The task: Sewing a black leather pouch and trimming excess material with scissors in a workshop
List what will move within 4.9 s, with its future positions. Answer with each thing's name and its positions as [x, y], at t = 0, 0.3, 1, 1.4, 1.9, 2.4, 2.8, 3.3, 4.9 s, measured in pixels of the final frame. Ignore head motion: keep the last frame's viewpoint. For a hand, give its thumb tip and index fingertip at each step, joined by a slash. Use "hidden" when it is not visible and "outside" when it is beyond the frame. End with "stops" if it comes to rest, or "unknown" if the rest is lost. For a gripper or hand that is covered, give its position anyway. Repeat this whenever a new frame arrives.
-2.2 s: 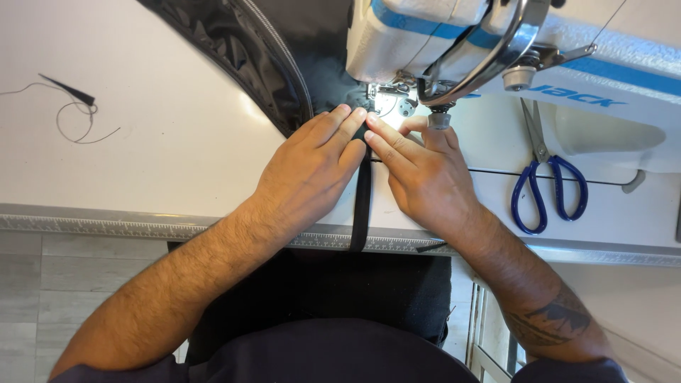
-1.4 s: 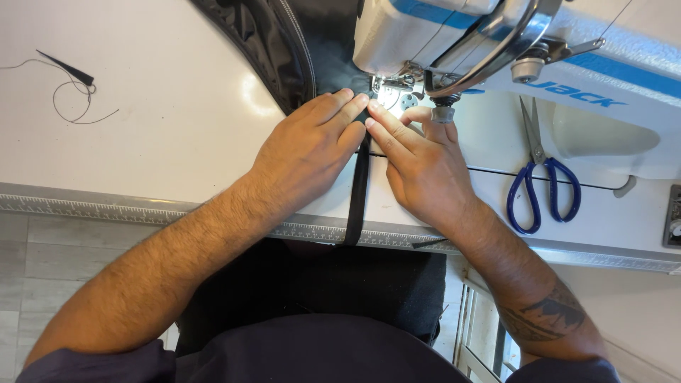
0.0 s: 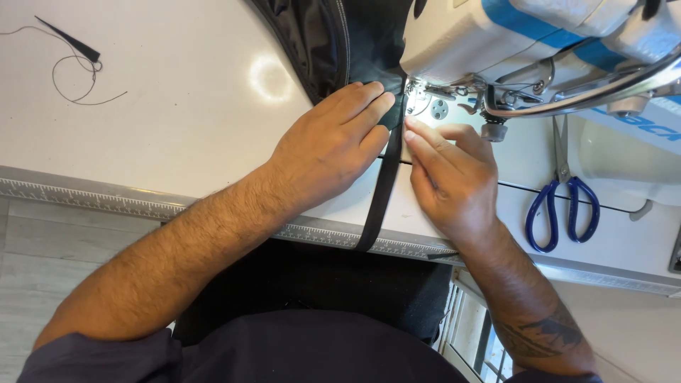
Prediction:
black zippered pouch: [343, 38] [344, 36] [344, 38] [344, 36] [342, 22] [341, 15] [339, 10] [341, 4] outside
left hand: [377, 127]/[377, 129] [381, 127]/[374, 134] [382, 123]/[376, 126] [384, 119]/[378, 122] [383, 124]/[376, 118] [387, 120]/[377, 112] [386, 121]/[397, 115] [377, 159]/[400, 123] [382, 134]/[381, 83]
right hand: [415, 149]/[402, 133] [414, 151]/[395, 132] [406, 153]/[397, 124] [406, 152]/[397, 123] [408, 152]/[399, 119] [403, 161]/[390, 131] [410, 168]/[402, 142] [443, 159]/[456, 131] unknown

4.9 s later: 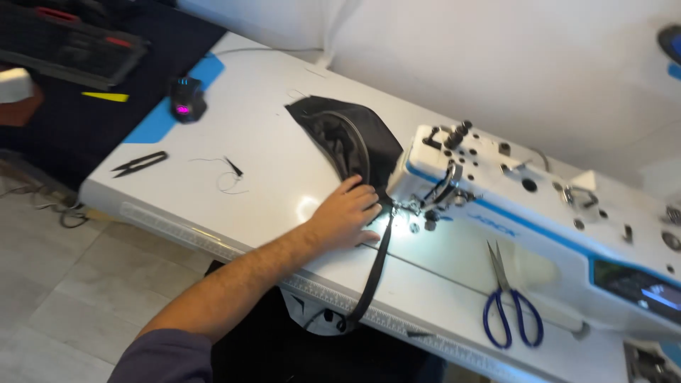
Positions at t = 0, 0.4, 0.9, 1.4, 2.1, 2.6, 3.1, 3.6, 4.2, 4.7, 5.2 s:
black zippered pouch: [353, 144] [349, 142] [339, 157] [306, 159] [305, 159] [303, 153] [305, 161] [305, 169] [306, 172] stops
blue-handled scissors: [507, 293] [507, 293] [507, 293] [507, 293] [491, 319] [348, 280] [350, 309] [316, 295] [308, 283] stops
black binding strip: [372, 279] [371, 275] [349, 276] [293, 279] [292, 280] [297, 275] [287, 297] hidden hidden hidden hidden
left hand: [378, 238]/[379, 209] [377, 219]/[375, 216] [330, 228]/[327, 227] [300, 246]/[302, 226] [319, 232]/[354, 216] [322, 224]/[341, 209] [318, 250]/[325, 219] [300, 252]/[309, 228] [301, 253]/[308, 231] [300, 254]/[306, 233] [296, 255]/[303, 236]

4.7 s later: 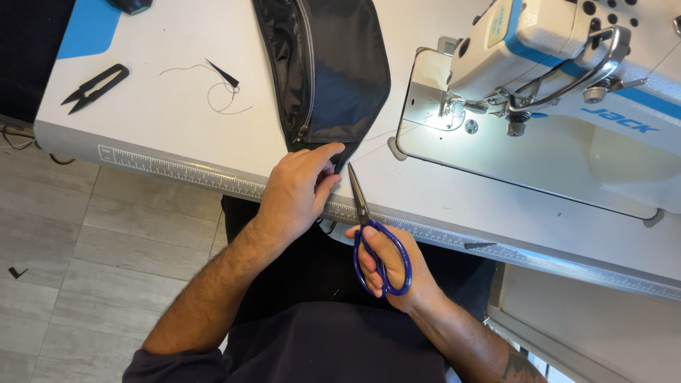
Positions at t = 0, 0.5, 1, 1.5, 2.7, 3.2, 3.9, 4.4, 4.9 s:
black zippered pouch: [328, 66] [326, 70] [327, 73] [303, 105] [277, 141] stops
blue-handled scissors: [366, 223] [375, 229] [366, 226] [351, 270] [295, 291] [465, 188] [475, 173] stops
black binding strip: hidden hidden hidden hidden [195, 275] [159, 259] [123, 242] [177, 289] [284, 379]
left hand: [336, 176]/[341, 151] [332, 178]/[338, 156] [333, 174]/[336, 151] [292, 220]/[288, 199] [206, 261]/[194, 264] [223, 251]/[211, 254] [61, 242]/[43, 239] outside outside/[332, 295]
right hand: [367, 226]/[347, 237] [377, 233]/[353, 244] [366, 225]/[344, 240] [358, 291]/[336, 280] [291, 319]/[288, 285] [464, 213]/[479, 179] [471, 197]/[494, 168] [268, 317]/[268, 297] [306, 351]/[304, 342]

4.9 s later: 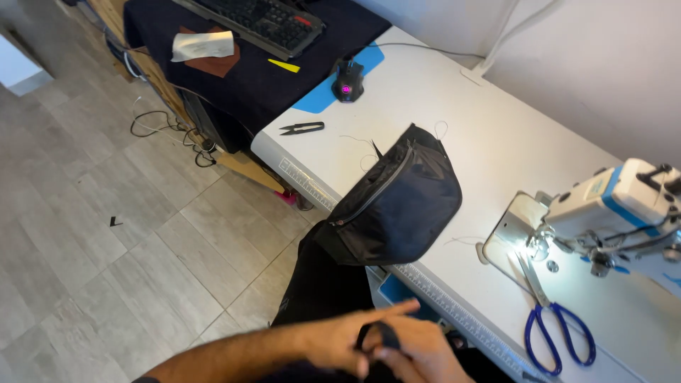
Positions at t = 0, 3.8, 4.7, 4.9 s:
black zippered pouch: [400, 202] [451, 161] [442, 228] [440, 229]
blue-handled scissors: [546, 306] [546, 306] [531, 335] [497, 290]
black binding strip: [378, 335] [382, 103] stops
left hand: [361, 357]/[409, 319] [405, 172]/[404, 166] [455, 216]/[461, 215] [461, 208]/[457, 209]
right hand: [374, 350]/[368, 348] [550, 377]/[552, 372] [518, 361]/[539, 329] [487, 312]/[509, 292]

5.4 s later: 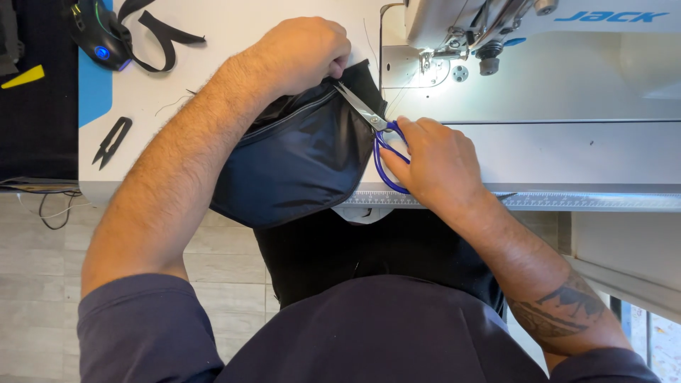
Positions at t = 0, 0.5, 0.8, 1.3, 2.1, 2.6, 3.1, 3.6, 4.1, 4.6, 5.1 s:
black zippered pouch: [296, 154] [285, 160] [285, 160] [299, 162] [276, 169] [273, 170] [273, 166] [267, 173] [249, 162] stops
blue-handled scissors: [383, 129] [413, 138] [491, 173] [463, 198] [421, 197] [425, 204] [441, 203] [455, 186] [423, 166] [423, 163] [417, 165]
left hand: [326, 65]/[329, 77] [280, 24]/[284, 21] [305, 61]/[298, 37] [358, 114]/[338, 63] [330, 147]/[329, 108] [322, 147]/[319, 107] [328, 134]/[322, 98] [366, 126]/[362, 131] [347, 149]/[340, 146] [349, 151]/[341, 148] [343, 151]/[340, 148]
right hand: [383, 150]/[399, 121] [416, 161]/[431, 135] [489, 199]/[498, 169] [472, 222]/[443, 194] [422, 203]/[398, 200] [429, 214]/[398, 209] [429, 225]/[436, 192] [456, 198]/[471, 168] [427, 184]/[440, 151] [427, 177]/[443, 145] [421, 183]/[434, 149]

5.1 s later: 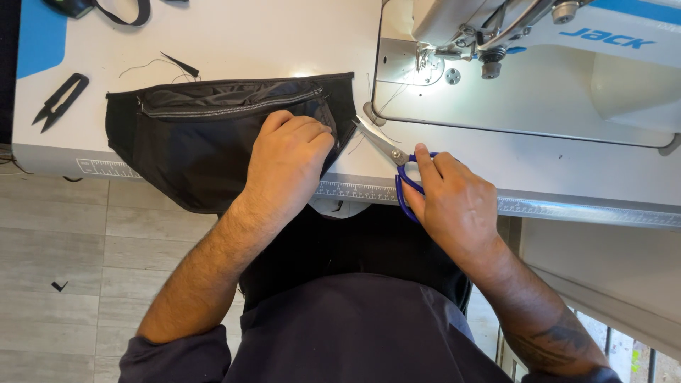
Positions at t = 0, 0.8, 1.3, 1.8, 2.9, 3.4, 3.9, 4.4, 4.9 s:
black zippered pouch: [226, 143] [231, 137] [231, 137] [229, 144] [181, 157] [236, 123] [137, 165] outside outside
blue-handled scissors: [404, 161] [413, 176] [402, 167] [519, 148] [552, 119] [552, 119] [552, 119] hidden hidden
left hand: [330, 140]/[326, 136] [355, 115]/[354, 114] [352, 101]/[352, 115] [381, 177]/[359, 116] [328, 231]/[292, 234] [180, 47]/[147, 69] [133, 173]/[142, 185] outside unknown
right hand: [405, 180]/[421, 147] [409, 198]/[428, 164] [397, 190]/[416, 154] [514, 172]/[537, 164] [417, 175]/[426, 145] [416, 172]/[408, 157] [343, 43]/[319, 29] [73, 220]/[76, 200] outside

